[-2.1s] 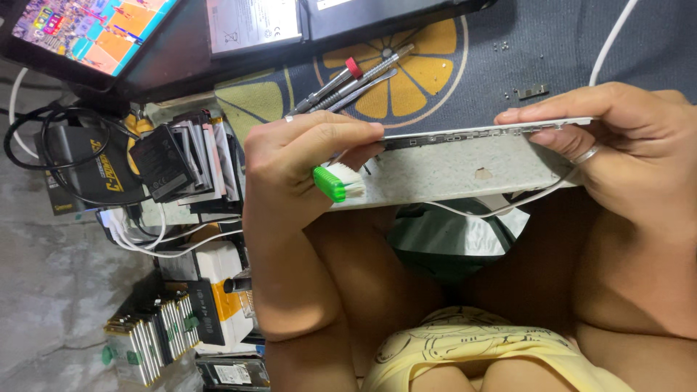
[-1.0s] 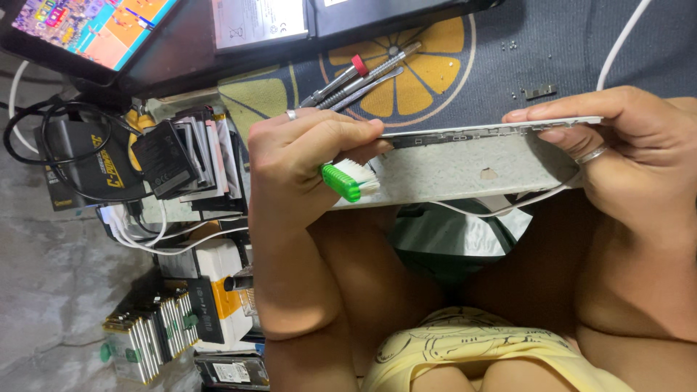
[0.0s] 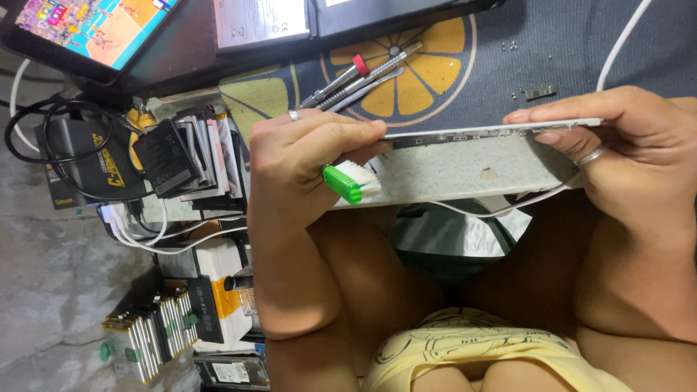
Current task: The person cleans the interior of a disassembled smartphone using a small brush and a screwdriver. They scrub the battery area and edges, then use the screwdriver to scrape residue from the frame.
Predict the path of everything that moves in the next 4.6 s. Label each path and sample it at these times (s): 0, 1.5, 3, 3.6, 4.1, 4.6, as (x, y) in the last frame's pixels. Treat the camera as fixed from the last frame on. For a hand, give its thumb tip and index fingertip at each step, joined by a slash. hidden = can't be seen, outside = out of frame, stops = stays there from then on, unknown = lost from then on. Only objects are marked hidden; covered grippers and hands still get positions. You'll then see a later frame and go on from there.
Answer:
white smartphone screen assembly: (476, 134) (481, 155) (484, 157) (500, 212) (487, 197) (484, 183)
green toothbrush: (342, 182) (350, 199) (338, 158) (290, 162) (260, 124) (334, 68)
left hand: (385, 148)/(376, 128) (392, 164)/(387, 150) (402, 151)/(395, 136) (272, 162)/(358, 143) (345, 145)/(299, 104) (343, 77)/(325, 54)
right hand: (542, 122)/(542, 116) (502, 165)/(520, 134) (481, 155)/(490, 132) (533, 211)/(511, 192) (520, 204)/(491, 185) (509, 192)/(490, 169)

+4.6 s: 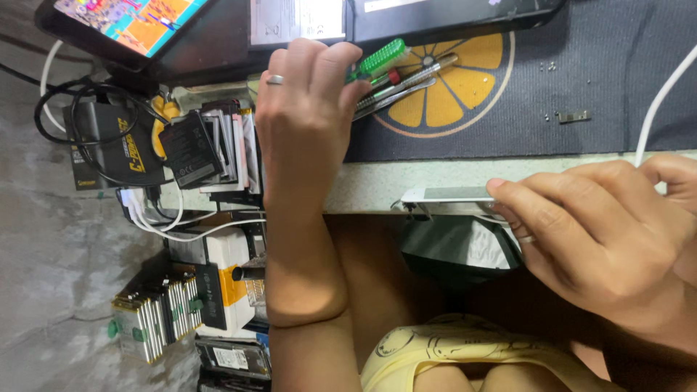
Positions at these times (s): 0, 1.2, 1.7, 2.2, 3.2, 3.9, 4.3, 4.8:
green toothbrush: (357, 72) (309, 103) stops
silver screwdriver with red cap: (368, 91) (358, 94) (360, 90) (367, 85) (368, 69) outside (543, 15) (551, 33)
left hand: (365, 81)/(350, 59) (314, 112)/(321, 103) (310, 111)/(326, 93) (318, 137)/(344, 91) (400, 94)/(358, 36) (537, 29)/outside (554, 46)/outside (557, 62)/outside
right hand: (517, 205)/(500, 181) (511, 192)/(497, 176) (507, 187)/(496, 174) (506, 186)/(497, 174) (509, 197)/(501, 179) (485, 222)/(486, 203) (510, 233)/(491, 198) (510, 234)/(490, 197)

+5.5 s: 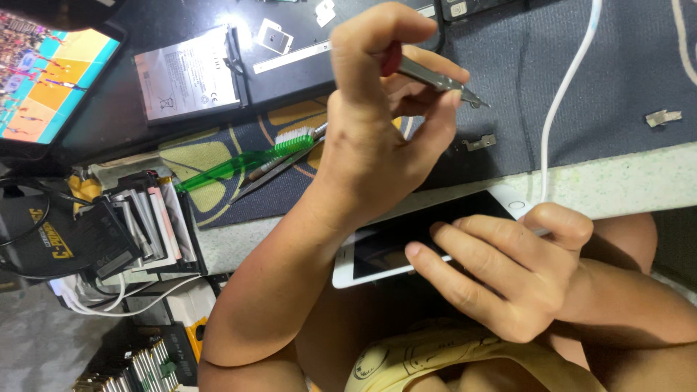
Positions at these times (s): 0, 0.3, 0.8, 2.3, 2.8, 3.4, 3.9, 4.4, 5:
white smartphone screen assembly: (431, 232) (422, 212) (398, 203) (383, 212) (390, 208) stops
silver screwdriver with red cap: (430, 77) (321, 92) (226, 181) (243, 170) (273, 176) (283, 171) (285, 170) (284, 171) (288, 177)
left hand: (454, 90)/(401, 32) (359, 91)/(235, 46) (234, 184)/(132, 163) (263, 166)/(158, 133) (295, 176)/(198, 153) (309, 171)/(210, 146) (310, 167)/(214, 145) (309, 169)/(211, 145) (313, 176)/(215, 154)
right hand: (443, 268)/(418, 236) (415, 214)/(414, 202) (388, 199)/(397, 177) (376, 189)/(381, 173) (406, 188)/(407, 157) (402, 173)/(398, 156) stops

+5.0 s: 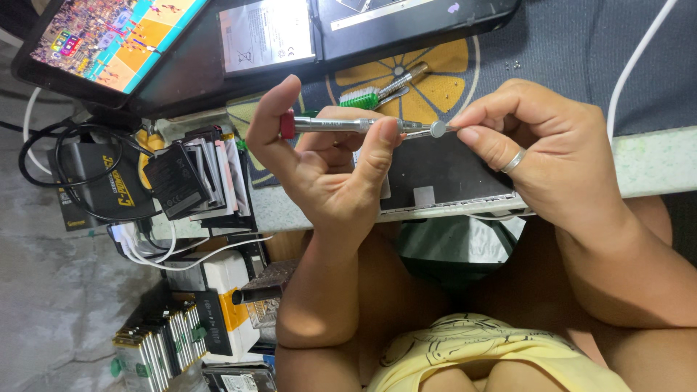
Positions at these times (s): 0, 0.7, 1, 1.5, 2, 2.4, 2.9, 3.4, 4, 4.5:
silver screwdriver with red cap: (362, 126) (369, 140) (368, 139) (365, 135) (374, 145) (376, 165) (374, 177) (371, 182) (369, 180) (366, 179)
left hand: (386, 128)/(298, 96) (400, 139)/(305, 115) (400, 139)/(306, 113) (395, 135)/(295, 106) (402, 157)/(289, 132) (412, 170)/(282, 152) (411, 180)/(272, 180) (409, 181)/(266, 190) (409, 181)/(263, 192) (405, 180)/(259, 187)
right hand: (465, 136)/(463, 124) (464, 133)/(460, 124) (462, 134)/(461, 123) (462, 140)/(461, 129) (476, 139)/(479, 128) (477, 145)/(489, 134) (478, 153)/(484, 136) (474, 157)/(480, 140) (475, 159)/(478, 142) (473, 160)/(474, 135)

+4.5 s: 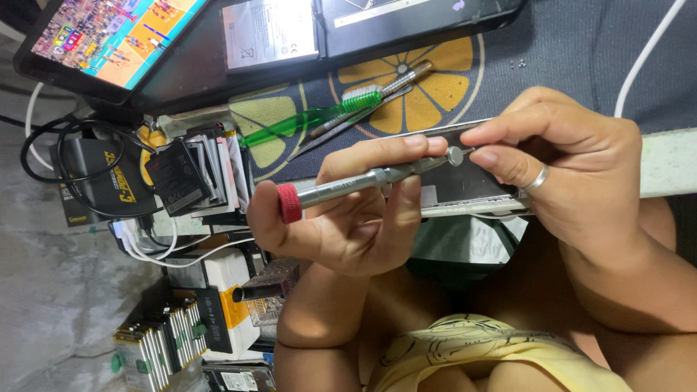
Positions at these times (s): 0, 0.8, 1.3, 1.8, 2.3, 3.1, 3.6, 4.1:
white smartphone screen assembly: (453, 172) (451, 170) (452, 170) (451, 170) (447, 171) (466, 157) (475, 152) (513, 70)
silver screwdriver with red cap: (370, 179) (356, 144) (352, 134) (349, 136) (288, 98) (294, 127) (303, 129) (229, 178)
left hand: (410, 179)/(263, 186) (386, 151)/(259, 144) (384, 137)/(259, 129) (377, 136)/(246, 125) (318, 106)/(187, 81) (340, 130)/(207, 140) (348, 129)/(201, 128) (276, 162)/(111, 222)
right hand: (478, 159)/(479, 133) (476, 149)/(478, 116) (470, 147)/(471, 120) (465, 150)/(466, 124) (436, 210)/(430, 134) (454, 182)/(447, 135) (475, 181)/(447, 144) (559, 78)/(509, 63)

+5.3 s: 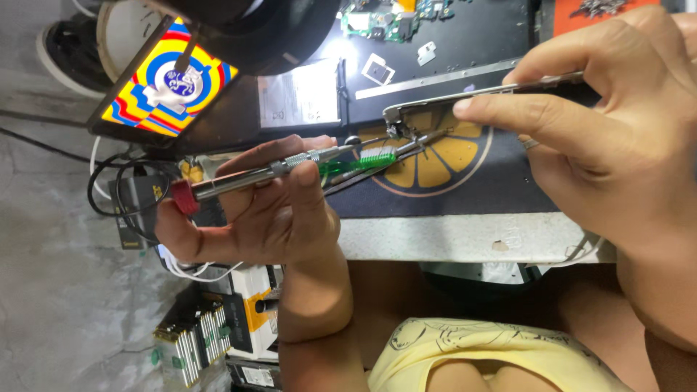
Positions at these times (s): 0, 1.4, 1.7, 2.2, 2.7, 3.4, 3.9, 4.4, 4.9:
white smartphone screen assembly: (501, 98) (491, 93) stops
silver screwdriver with red cap: (274, 170) (329, 117) (332, 114) (337, 105) (338, 100) (339, 96) (337, 92) (340, 90) (342, 85)
left hand: (303, 164)/(168, 202) (361, 127)/(255, 116) (361, 122)/(254, 102) (368, 111)/(265, 96) (370, 107)/(271, 82) (372, 105)/(275, 79) (374, 100)/(278, 67) (378, 96)/(285, 61) (374, 97)/(288, 57)
right hand: (540, 121)/(482, 103) (520, 109)/(470, 108) (524, 114)/(466, 106) (520, 116)/(470, 114) (517, 116)/(469, 113) (516, 115)/(467, 110) (512, 118)/(469, 111) (504, 116)/(468, 110) (520, 117)/(473, 114)

